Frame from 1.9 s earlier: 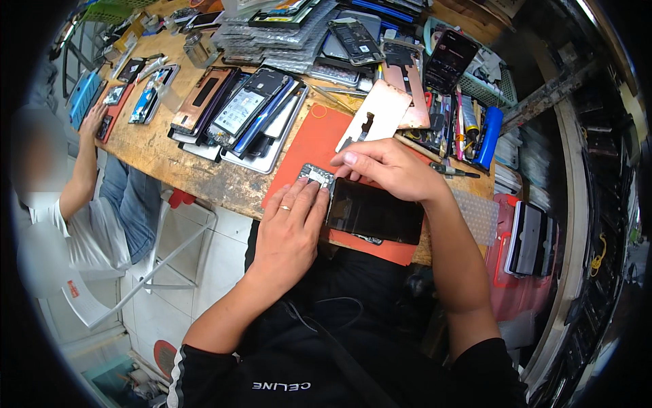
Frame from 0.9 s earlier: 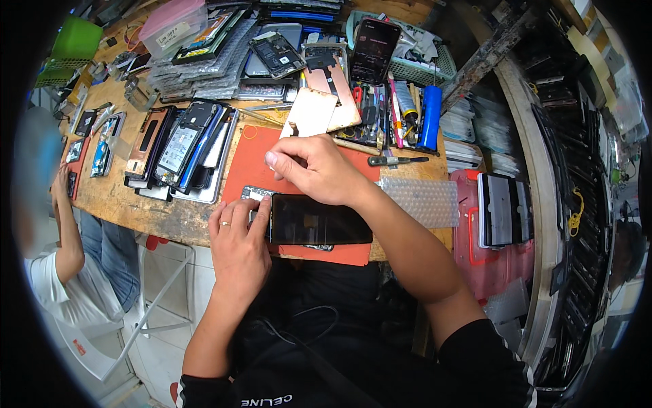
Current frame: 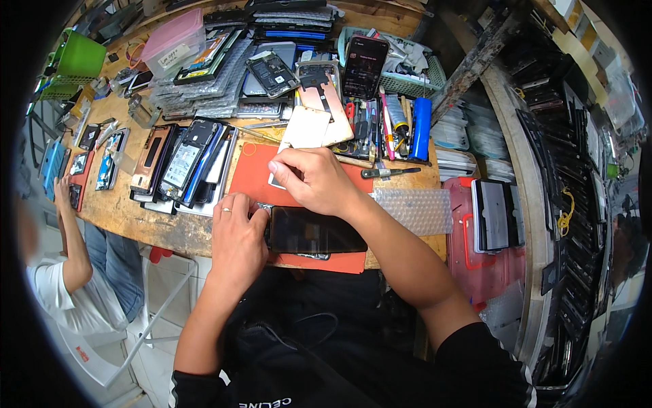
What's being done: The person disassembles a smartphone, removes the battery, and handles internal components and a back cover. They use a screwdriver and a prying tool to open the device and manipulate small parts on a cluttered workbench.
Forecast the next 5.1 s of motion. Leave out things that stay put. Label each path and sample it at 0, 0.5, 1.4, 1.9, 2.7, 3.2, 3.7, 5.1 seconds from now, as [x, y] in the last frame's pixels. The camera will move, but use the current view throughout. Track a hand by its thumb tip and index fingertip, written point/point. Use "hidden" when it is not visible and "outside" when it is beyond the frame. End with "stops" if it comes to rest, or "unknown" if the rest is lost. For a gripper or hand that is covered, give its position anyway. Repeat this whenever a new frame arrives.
left hand: [256, 227]/[260, 219] [259, 232]/[263, 215] [256, 234]/[263, 217] [257, 234]/[262, 218] [230, 252]/[237, 224] [251, 267]/[263, 234] [265, 271]/[258, 236] [251, 236]/[251, 229]

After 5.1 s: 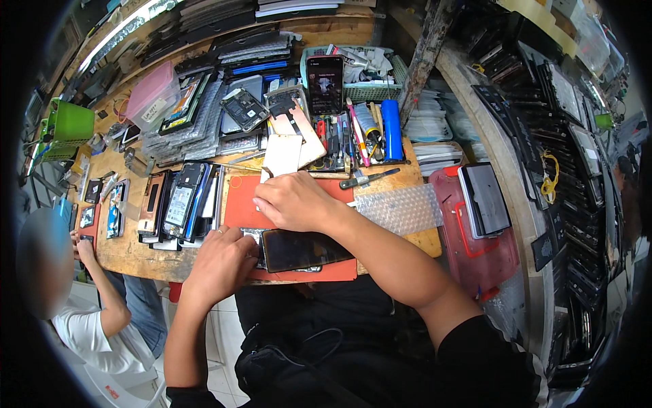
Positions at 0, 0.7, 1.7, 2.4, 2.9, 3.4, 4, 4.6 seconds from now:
left hand: [251, 261]/[250, 255] [251, 266]/[251, 261] [260, 284]/[258, 262] [267, 289]/[257, 262] [276, 295]/[261, 264] [272, 287]/[259, 261] [274, 290]/[257, 261] [266, 283]/[258, 261]

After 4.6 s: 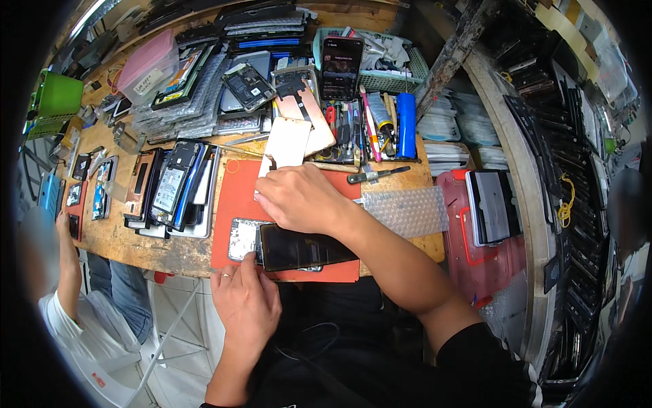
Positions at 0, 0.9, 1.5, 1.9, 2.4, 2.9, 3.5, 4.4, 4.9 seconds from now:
left hand: [261, 278]/[253, 254] [249, 276]/[228, 247] [266, 270]/[250, 217] [263, 269]/[250, 217] [263, 268]/[251, 220] [265, 267]/[251, 221] [269, 266]/[250, 219] stops

